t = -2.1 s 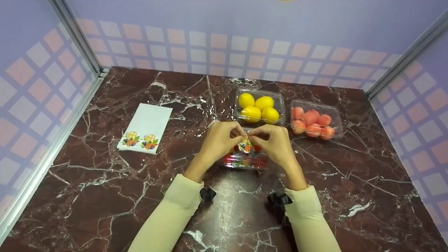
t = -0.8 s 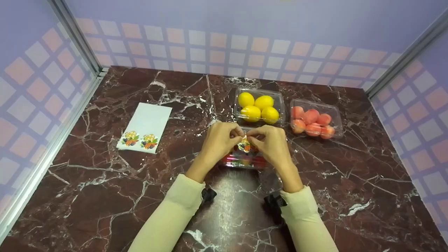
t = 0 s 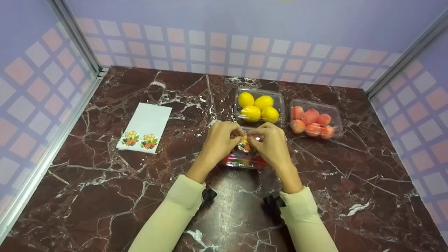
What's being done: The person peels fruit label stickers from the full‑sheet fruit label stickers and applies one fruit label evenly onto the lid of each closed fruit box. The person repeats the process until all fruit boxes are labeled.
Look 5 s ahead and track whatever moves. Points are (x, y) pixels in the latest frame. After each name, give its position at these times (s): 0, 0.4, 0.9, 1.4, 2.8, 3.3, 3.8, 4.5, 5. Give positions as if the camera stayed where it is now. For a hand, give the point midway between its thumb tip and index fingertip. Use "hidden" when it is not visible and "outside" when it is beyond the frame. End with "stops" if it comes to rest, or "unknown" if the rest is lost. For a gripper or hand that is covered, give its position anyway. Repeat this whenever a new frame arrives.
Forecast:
left hand: (240, 134) (239, 132) (238, 120) (238, 124) (236, 127) (235, 126) (236, 129) (235, 129) (232, 127)
right hand: (246, 133) (248, 129) (255, 123) (254, 126) (254, 128) (258, 126) (254, 131) (255, 131) (259, 130)

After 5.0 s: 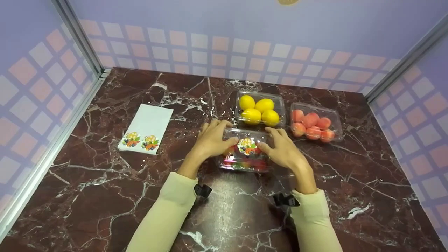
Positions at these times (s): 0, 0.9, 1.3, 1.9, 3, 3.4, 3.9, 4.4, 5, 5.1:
clear box of strawberries: (245, 151) (245, 151) (245, 151) (245, 151) (245, 150) (245, 150) (238, 149) (223, 144) (205, 134) (204, 133)
colorful fruit label sticker: (247, 146) (247, 146) (248, 146) (247, 146) (247, 146) (246, 146) (239, 144) (223, 140) (205, 129) (203, 127)
left hand: (233, 129) (240, 134) (240, 134) (233, 131) (212, 136) (217, 138) (212, 138) (196, 134) (178, 124) (177, 123)
right hand: (260, 133) (252, 136) (253, 136) (260, 135) (272, 143) (270, 146) (262, 145) (245, 138) (228, 128) (227, 125)

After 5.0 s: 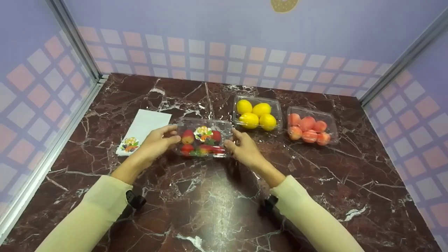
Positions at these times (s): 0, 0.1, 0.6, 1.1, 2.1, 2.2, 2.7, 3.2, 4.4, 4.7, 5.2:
clear box of strawberries: (204, 139) (202, 137) (198, 125) (197, 115) (197, 108) stops
colorful fruit label sticker: (203, 134) (201, 132) (197, 120) (196, 109) (196, 100) stops
left hand: (177, 129) (175, 127) (171, 116) (171, 106) (170, 96) (169, 94) (186, 83) (214, 81) (239, 101) (237, 103) (238, 105)
right hand: (226, 132) (225, 130) (219, 119) (218, 112) (217, 107) (219, 106) (257, 96) (279, 93) (272, 103) (272, 105) (273, 107)

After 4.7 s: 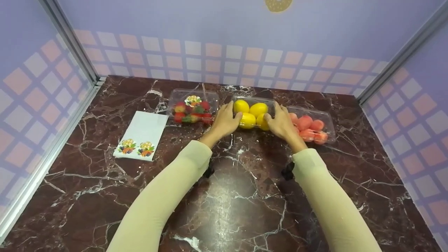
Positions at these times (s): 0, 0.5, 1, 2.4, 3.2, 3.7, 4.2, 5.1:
clear box of lemons: (253, 114) (253, 114) (251, 120) (241, 138) (239, 147) stops
left hand: (233, 104) (234, 106) (232, 113) (221, 133) (218, 142) (217, 146) (215, 144) (150, 115)
right hand: (268, 104) (270, 107) (269, 112) (260, 133) (258, 142) (258, 145) (259, 143) (234, 140)

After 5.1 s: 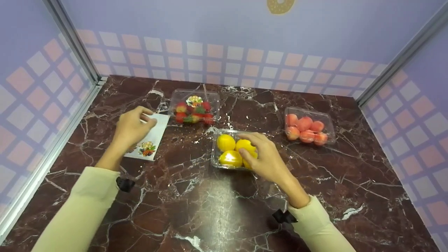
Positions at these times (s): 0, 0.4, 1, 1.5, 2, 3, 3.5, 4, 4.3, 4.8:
white sticker sheet: (147, 138) (147, 138) (147, 138) (143, 135) (141, 137) (141, 135) (142, 120) (167, 111) (194, 115) (224, 125)
colorful fruit label sticker: (129, 146) (129, 146) (129, 146) (129, 147) (125, 148) (128, 146) (131, 135) (155, 130) (182, 133) (211, 143)
left hand: (152, 114) (135, 117) (127, 129) (126, 130) (120, 132) (125, 127) (126, 113) (146, 106) (173, 110) (204, 120)
right hand: (236, 140) (227, 142) (225, 145) (223, 145) (224, 146) (224, 145) (227, 141) (227, 135) (228, 131) (225, 134)

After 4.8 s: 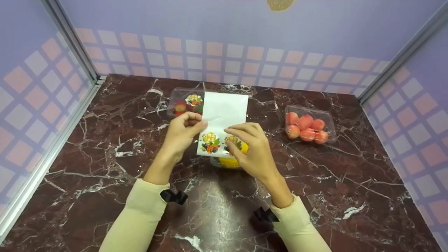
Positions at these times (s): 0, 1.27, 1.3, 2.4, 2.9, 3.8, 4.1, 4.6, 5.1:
white sticker sheet: (223, 125) (237, 124) (238, 124) (240, 123) (242, 124) (236, 124) (236, 124) (232, 124) (227, 126)
colorful fruit label sticker: (210, 143) (221, 146) (221, 146) (223, 144) (224, 143) (222, 143) (222, 143) (220, 145) (220, 146)
left hand: (203, 119) (217, 124) (218, 124) (221, 125) (222, 126) (217, 123) (216, 122) (212, 122) (210, 122)
right hand: (224, 133) (223, 134) (223, 134) (225, 135) (227, 135) (225, 136) (225, 138) (223, 140) (223, 142)

